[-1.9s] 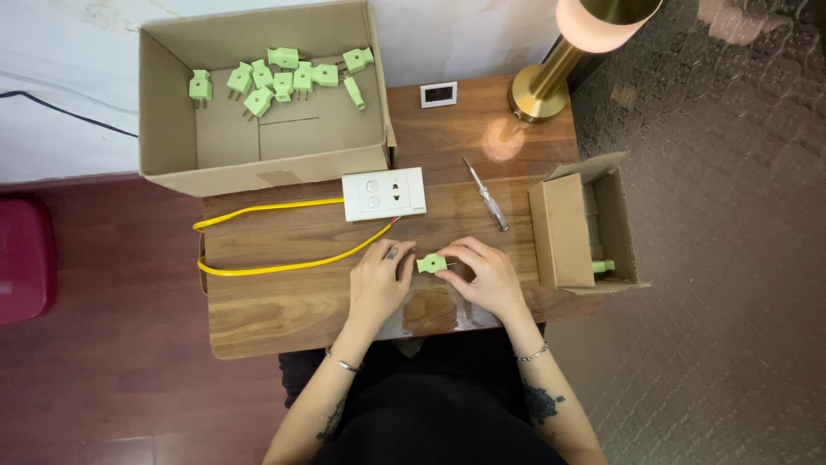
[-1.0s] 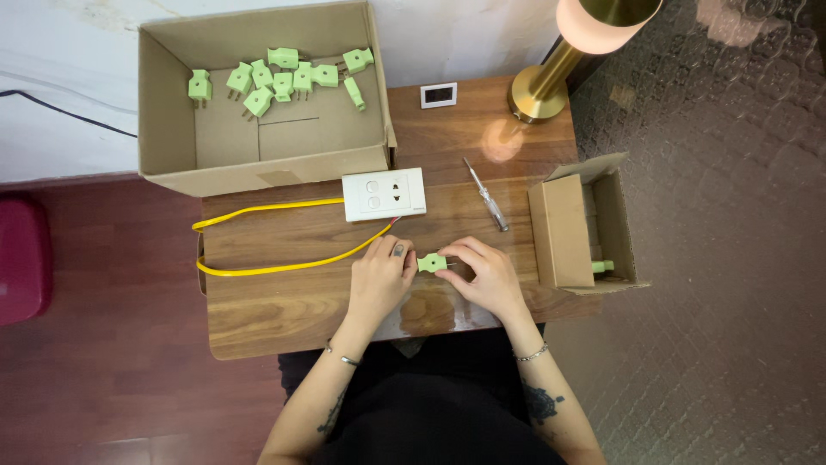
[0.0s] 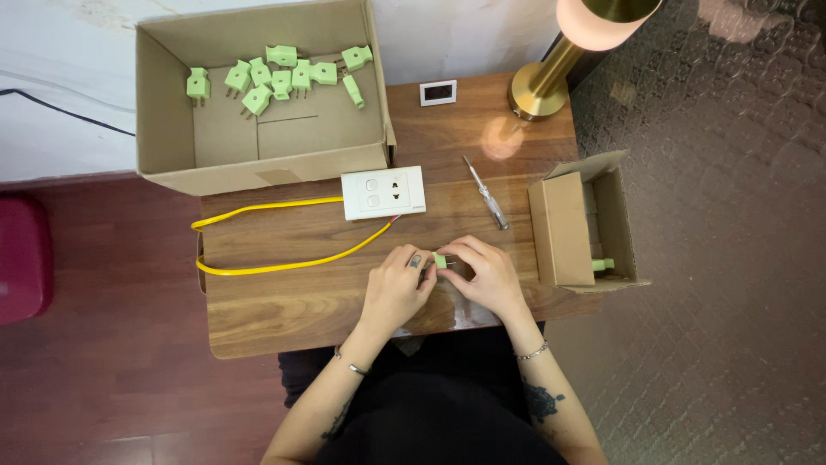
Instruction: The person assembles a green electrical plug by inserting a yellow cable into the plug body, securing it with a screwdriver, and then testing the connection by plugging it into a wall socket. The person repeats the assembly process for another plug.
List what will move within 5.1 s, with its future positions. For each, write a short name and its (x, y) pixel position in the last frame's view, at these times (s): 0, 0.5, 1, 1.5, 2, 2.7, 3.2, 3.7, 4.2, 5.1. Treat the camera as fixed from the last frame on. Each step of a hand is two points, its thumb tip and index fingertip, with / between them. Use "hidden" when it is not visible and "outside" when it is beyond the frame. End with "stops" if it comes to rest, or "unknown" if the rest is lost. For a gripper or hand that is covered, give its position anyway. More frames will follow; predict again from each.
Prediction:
light green two-pin plug: (438, 261) (437, 262) (437, 263) (434, 267) (436, 269) (423, 244) (421, 240) (428, 245) (433, 249) (426, 238)
left hand: (430, 269)/(430, 263) (429, 274)/(431, 263) (430, 275)/(434, 260) (419, 279)/(428, 268) (417, 278)/(431, 270) (423, 256)/(418, 243) (420, 252)/(417, 240) (428, 258)/(422, 245) (431, 264)/(429, 247) (423, 249)/(425, 239)
right hand: (439, 270)/(440, 254) (438, 270)/(439, 255) (437, 271)/(439, 254) (436, 274)/(437, 257) (438, 283)/(440, 261) (450, 253)/(446, 243) (442, 250)/(440, 245) (446, 247)/(444, 248) (439, 254)/(443, 255) (478, 218)/(482, 206)

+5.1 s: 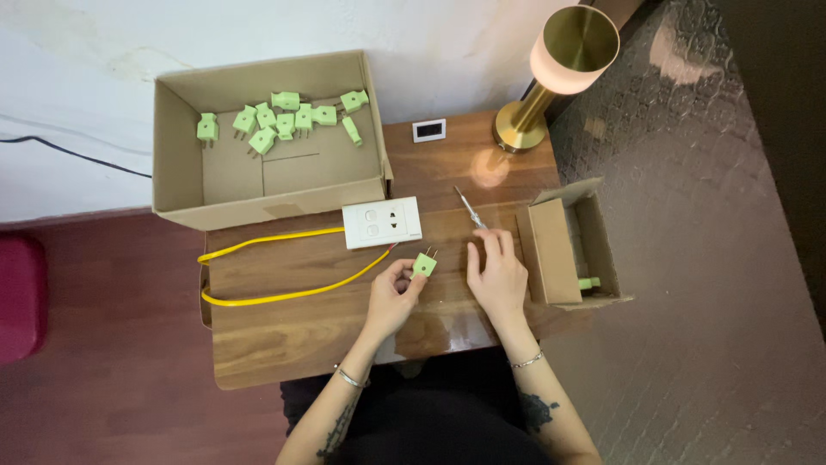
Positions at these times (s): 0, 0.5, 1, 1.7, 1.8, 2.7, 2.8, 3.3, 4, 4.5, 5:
clear-handled tester screwdriver: (474, 216) (469, 228) (462, 283) (449, 282) (449, 282) (446, 277) stops
right hand: (471, 246)/(475, 235) (473, 241)/(481, 236) (473, 297)/(471, 288) (457, 295)/(460, 286) (452, 297)/(458, 285) (447, 284)/(463, 280) (453, 288)/(461, 267) (451, 285)/(455, 269) (452, 284)/(462, 259) (451, 281)/(454, 265) (451, 285)/(452, 271)

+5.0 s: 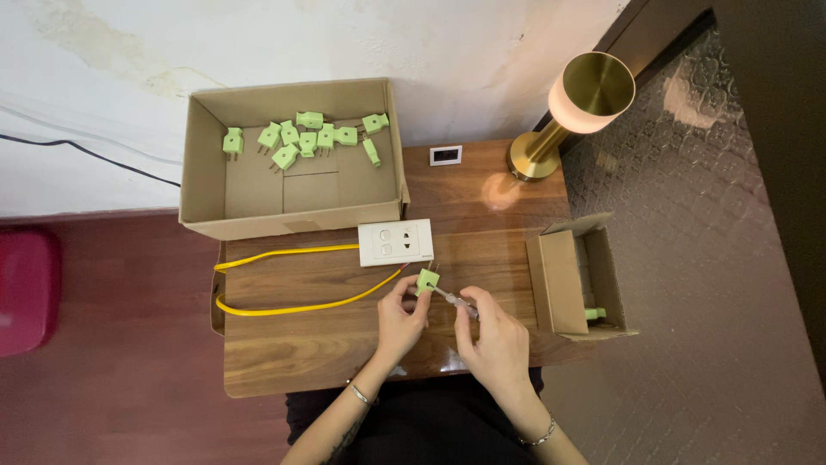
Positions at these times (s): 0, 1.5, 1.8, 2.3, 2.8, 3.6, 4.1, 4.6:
right hand: (462, 311)/(464, 296) (462, 311)/(469, 281) (463, 314)/(469, 306) (463, 309)/(467, 307) (462, 311)/(465, 309) (456, 312)/(464, 301) (462, 313)/(469, 314) (451, 312)/(463, 314)

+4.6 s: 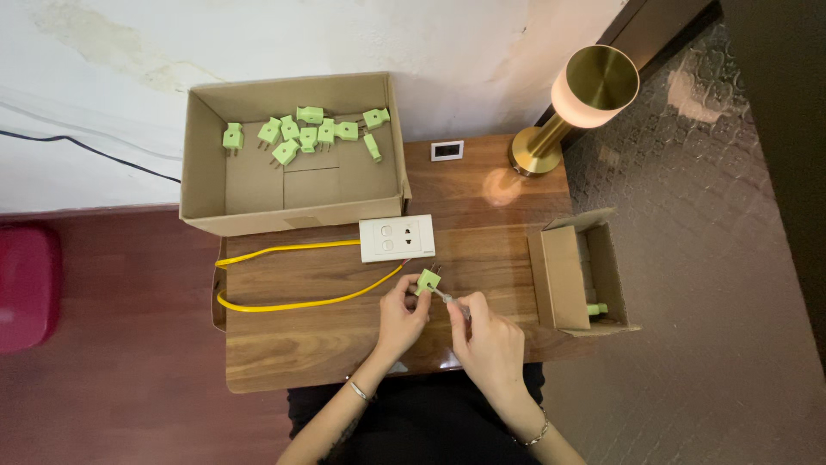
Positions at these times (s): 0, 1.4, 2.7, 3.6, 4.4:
clear-handled tester screwdriver: (449, 300) (452, 298) (457, 300) (458, 298) (480, 292)
right hand: (452, 308)/(465, 310) (462, 307)/(470, 310) (466, 317)/(468, 307) (466, 307)/(473, 305) (495, 296)/(494, 297)

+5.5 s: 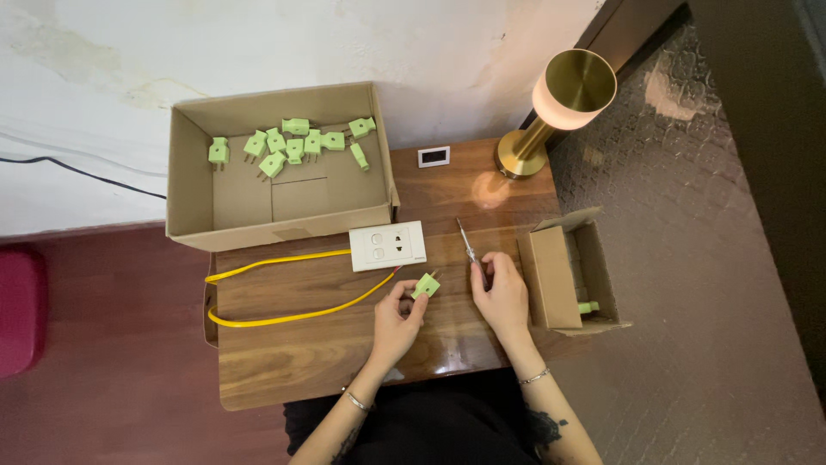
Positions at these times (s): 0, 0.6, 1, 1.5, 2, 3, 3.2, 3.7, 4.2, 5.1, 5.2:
light green two-pin plug: (426, 287) (439, 286) (548, 313) (617, 295) hidden hidden hidden hidden hidden hidden hidden
left hand: (423, 296)/(422, 286) (434, 293)/(435, 284) (551, 317)/(549, 303) (611, 302)/(610, 295) (576, 295)/(576, 300) (582, 310)/(578, 307) (583, 313)/(579, 309) (587, 313)/(586, 311) (580, 312)/(576, 308) (575, 304)/(573, 302) (577, 302)/(575, 302)
right hand: (475, 268)/(485, 264) (481, 265)/(484, 258) (486, 263)/(491, 255) (479, 267)/(480, 262) (493, 265)/(492, 261) (485, 269)/(485, 263) stops

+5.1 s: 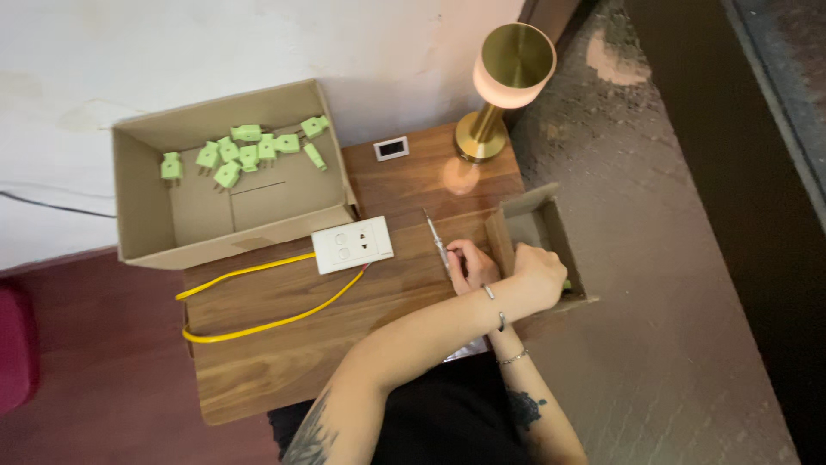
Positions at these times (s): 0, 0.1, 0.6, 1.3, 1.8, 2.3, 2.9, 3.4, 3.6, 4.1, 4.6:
clear-handled tester screwdriver: (439, 244) (437, 241) (432, 219) (443, 242) stops
light green two-pin plug: (315, 155) (315, 155) (315, 155) (316, 152) (316, 149) (315, 214) (399, 293) (400, 283) stops
left hand: (547, 281)/(546, 279) (548, 278)/(547, 278) (504, 293)/(492, 255) (333, 135)/(308, 137) (312, 158)/(301, 151) (309, 227)/(320, 206) (389, 300)/(394, 283) (391, 291)/(393, 279) (391, 290)/(394, 278) (409, 296)/(399, 279) (408, 295)/(399, 277)

